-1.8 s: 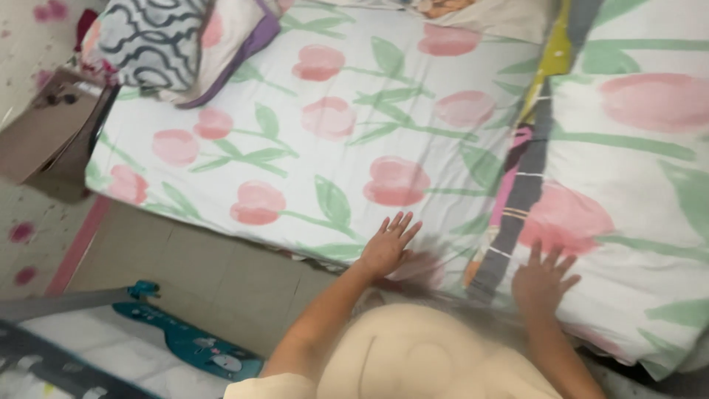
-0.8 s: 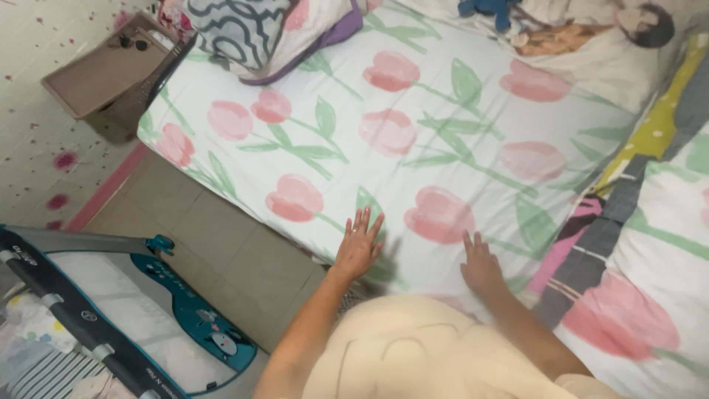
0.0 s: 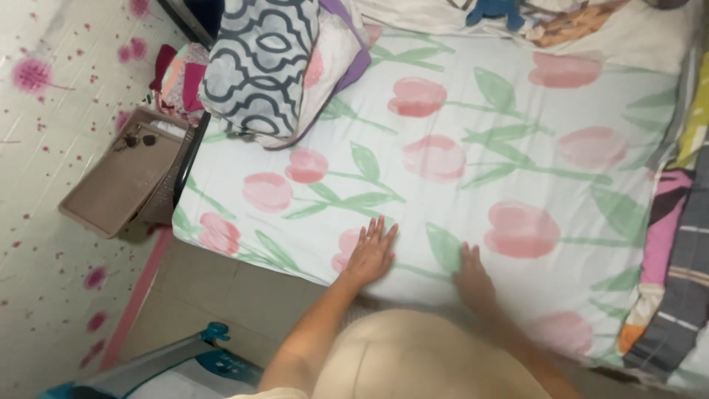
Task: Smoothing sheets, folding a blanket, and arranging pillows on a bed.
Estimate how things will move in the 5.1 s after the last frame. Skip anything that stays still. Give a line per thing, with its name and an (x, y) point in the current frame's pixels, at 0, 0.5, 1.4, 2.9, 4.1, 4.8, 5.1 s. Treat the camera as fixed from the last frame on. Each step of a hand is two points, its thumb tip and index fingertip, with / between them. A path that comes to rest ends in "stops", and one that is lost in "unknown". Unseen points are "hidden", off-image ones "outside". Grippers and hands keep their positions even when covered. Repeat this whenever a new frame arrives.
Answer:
grey and white patterned blanket: (260, 67) (260, 67) (260, 67) (254, 54) (284, 115) (303, 165) (316, 165)
left hand: (391, 255)/(394, 224) (377, 249)/(382, 216) (327, 191)/(313, 158) (253, 114)/(260, 106) (266, 126)/(267, 125) (278, 173)/(296, 179) (289, 162)/(306, 172)
right hand: (456, 276)/(468, 244) (427, 250)/(437, 219) (406, 235)/(418, 204) (308, 170)/(325, 143) (295, 141)/(296, 145) (314, 172)/(318, 170) (326, 167)/(325, 167)

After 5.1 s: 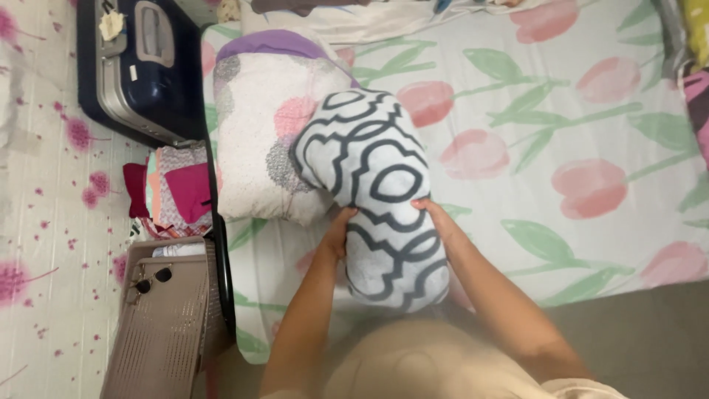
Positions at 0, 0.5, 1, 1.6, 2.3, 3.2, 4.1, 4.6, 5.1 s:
grey and white patterned blanket: (377, 197) (300, 126) (258, 119) (252, 115) (247, 122) (252, 206) stops
left hand: (355, 209)/(367, 209) (268, 146)/(277, 142) (215, 124)/(197, 125) (279, 144)/(268, 121) (273, 139)/(262, 123) (378, 204)/(367, 191) (437, 150)/(427, 136) (439, 145)/(429, 130) (441, 113)/(428, 102)
right hand: (413, 203)/(399, 200) (343, 136)/(324, 137) (282, 131)/(299, 128) (280, 160)/(279, 134) (387, 221)/(396, 199) (388, 195)/(396, 177) (481, 142)/(494, 136) (504, 132)/(512, 120) (506, 125)/(520, 120)

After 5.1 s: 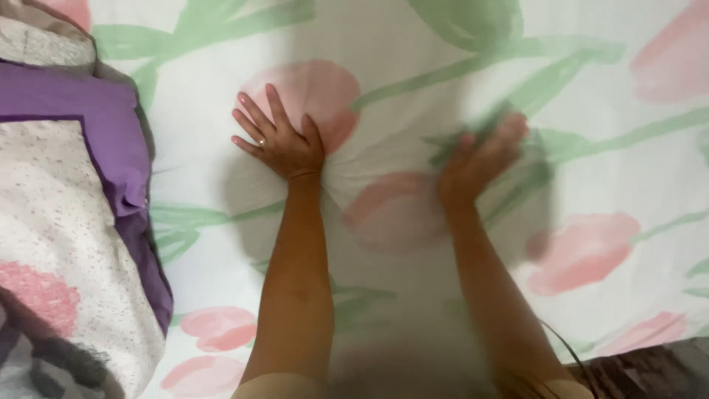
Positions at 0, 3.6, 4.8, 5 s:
left hand: (308, 112)/(271, 88) (311, 126)/(278, 108) (319, 116)/(280, 93) (313, 115)/(272, 92)
right hand: (457, 136)/(490, 111) outside unknown

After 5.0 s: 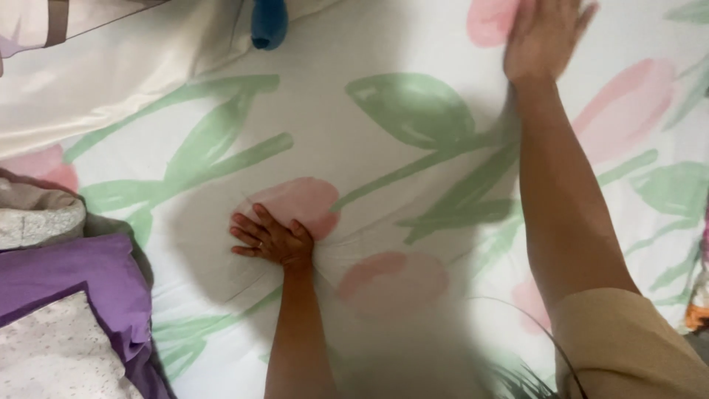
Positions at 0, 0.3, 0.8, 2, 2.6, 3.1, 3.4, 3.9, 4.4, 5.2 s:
left hand: (292, 216)/(254, 204) (289, 213)/(250, 204) (271, 215)/(233, 207) (414, 312)/(402, 283) (466, 370)/(448, 326) (458, 369)/(442, 326) (458, 370)/(439, 330) (473, 384)/(478, 348) outside/(619, 369) outside

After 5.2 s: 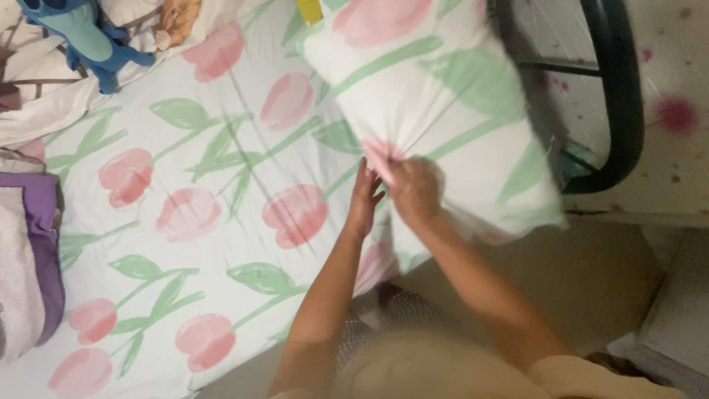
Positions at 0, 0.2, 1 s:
tulip print pillow: (432, 127) (411, 137) (306, 193)
left hand: (366, 170)/(365, 157) (339, 185)/(345, 177) (274, 230)/(256, 222)
right hand: (392, 176)/(391, 167) (359, 213)/(349, 203) (376, 200)/(373, 177)

